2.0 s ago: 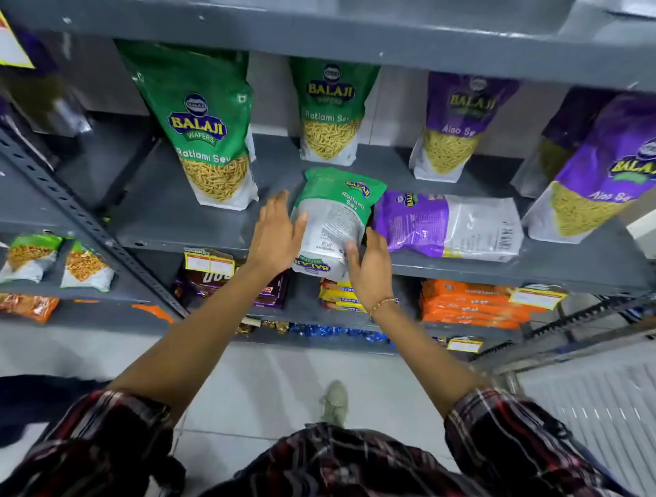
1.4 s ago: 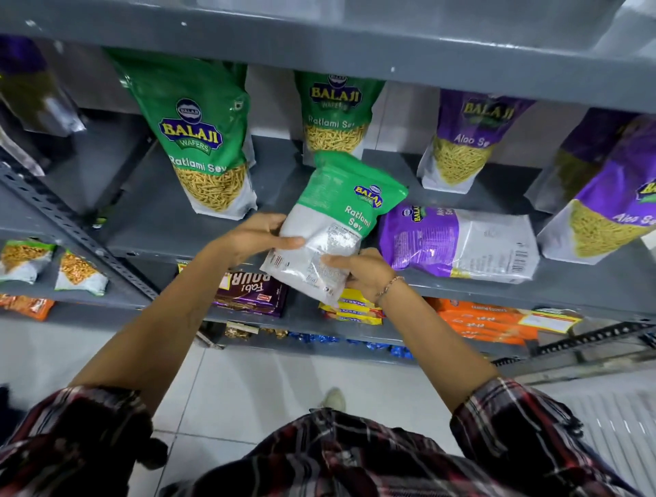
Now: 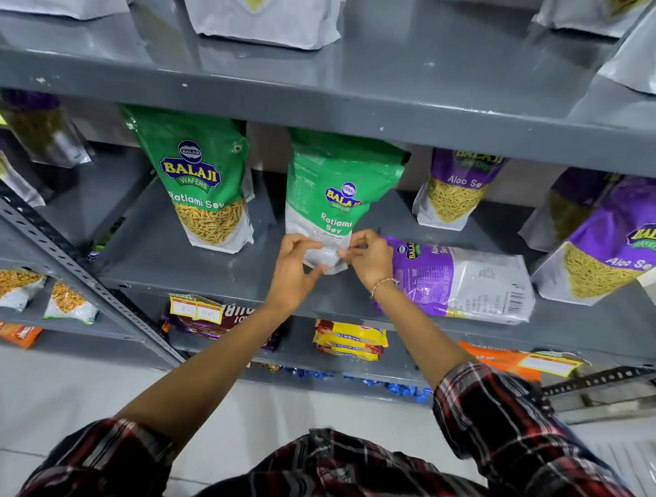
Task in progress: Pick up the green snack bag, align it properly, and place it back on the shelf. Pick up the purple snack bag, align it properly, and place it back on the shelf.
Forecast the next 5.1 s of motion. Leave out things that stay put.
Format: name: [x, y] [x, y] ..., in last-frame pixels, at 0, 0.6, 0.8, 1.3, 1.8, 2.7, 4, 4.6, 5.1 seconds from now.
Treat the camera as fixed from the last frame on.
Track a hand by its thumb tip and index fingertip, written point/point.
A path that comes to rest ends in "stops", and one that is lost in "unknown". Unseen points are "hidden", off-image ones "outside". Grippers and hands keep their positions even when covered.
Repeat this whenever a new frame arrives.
green Balaji Ratlami Sev bag: [333, 203] [324, 203] [320, 205] [318, 201] stops
purple Balaji Aloo Sev bag: [458, 282] [458, 282] [458, 282] [458, 282] [458, 282] [454, 257] [492, 224] [482, 224] [487, 226]
left hand: [323, 269]/[318, 247] [300, 250]/[293, 243] [292, 240]/[286, 244] [284, 228]/[288, 223] [313, 250]/[318, 252] [448, 278]/[447, 294] [477, 282]/[454, 260] [436, 241]/[433, 234] [453, 282]/[431, 243]
right hand: [340, 255]/[349, 243] [351, 244]/[342, 239] [346, 249]/[360, 216] [336, 249]/[354, 224] [416, 246]/[414, 230] [484, 266]/[482, 262] [463, 300]/[471, 285] [475, 282]/[495, 245] [469, 289]/[479, 260]

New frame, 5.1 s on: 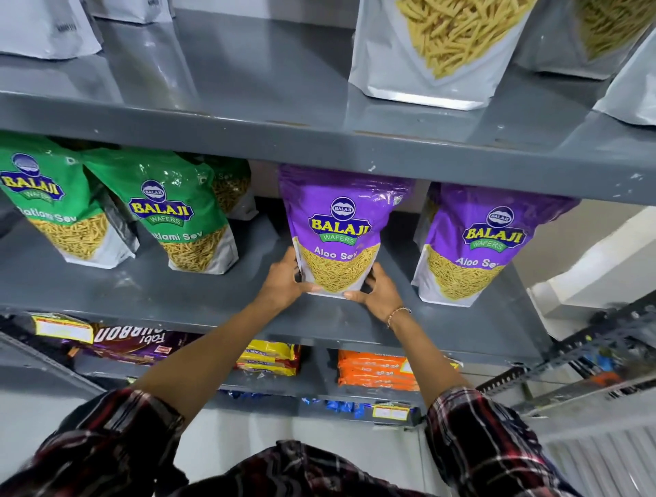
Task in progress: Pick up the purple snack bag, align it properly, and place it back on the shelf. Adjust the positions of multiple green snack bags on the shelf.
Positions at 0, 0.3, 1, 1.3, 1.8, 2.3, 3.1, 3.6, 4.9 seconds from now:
green Balaji Ratlami Sev bag: [169, 212] [169, 212] [169, 212] [169, 212] [169, 212] [169, 212] [169, 212] [169, 212] [138, 263]
purple Balaji Aloo Sev bag: [338, 231] [337, 255] [332, 271] stops
purple Balaji Aloo Sev bag: [482, 243] [482, 243] [482, 243] [482, 243] [484, 245] [517, 289] [245, 342] stops
left hand: [324, 288]/[307, 251] [319, 312]/[299, 277] [302, 334]/[284, 316] [416, 329]/[411, 316] [436, 294]/[423, 273] [456, 338]/[436, 306] [284, 333]/[285, 339] [159, 264]/[149, 242] [148, 314]/[147, 282]
right hand: [341, 295]/[356, 266] [343, 321]/[358, 287] [368, 343]/[382, 307] [471, 317]/[486, 307] [485, 305]/[491, 283] [499, 343]/[503, 316] [311, 361]/[309, 362] [209, 269]/[229, 250] [193, 321]/[218, 291]

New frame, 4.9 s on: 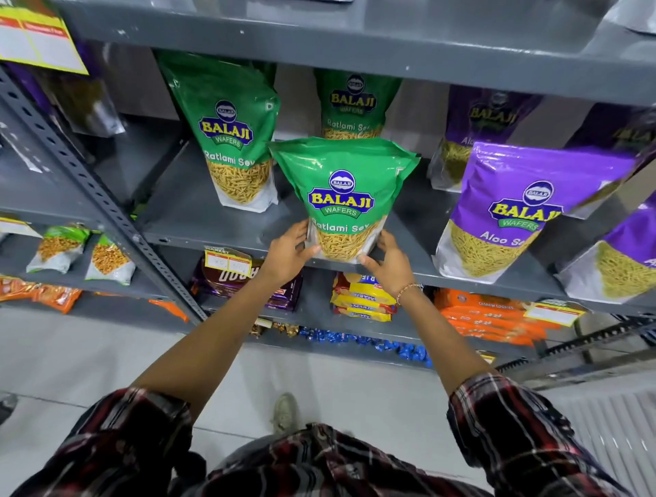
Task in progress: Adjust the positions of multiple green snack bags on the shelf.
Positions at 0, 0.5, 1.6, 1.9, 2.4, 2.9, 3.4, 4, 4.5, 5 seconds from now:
green Balaji Ratlami Sev bag: [230, 133] [230, 133] [216, 168] [211, 164] [201, 163] stops
left hand: [318, 249]/[310, 223] [219, 204]/[191, 179] [197, 220]/[192, 204] [202, 234]/[192, 203] [217, 236]/[207, 209] [217, 237]/[207, 210] [189, 220]/[168, 207] [337, 262]/[317, 219] [334, 256]/[318, 226] [327, 257]/[310, 247]
right hand: [358, 258]/[373, 234] [251, 238]/[256, 234] [237, 229]/[253, 213] [219, 223]/[260, 195] [249, 130]/[234, 94] [198, 112]/[206, 90] [212, 128]/[237, 104] [340, 143]/[338, 136] [369, 145]/[383, 123] [432, 136]/[445, 109]

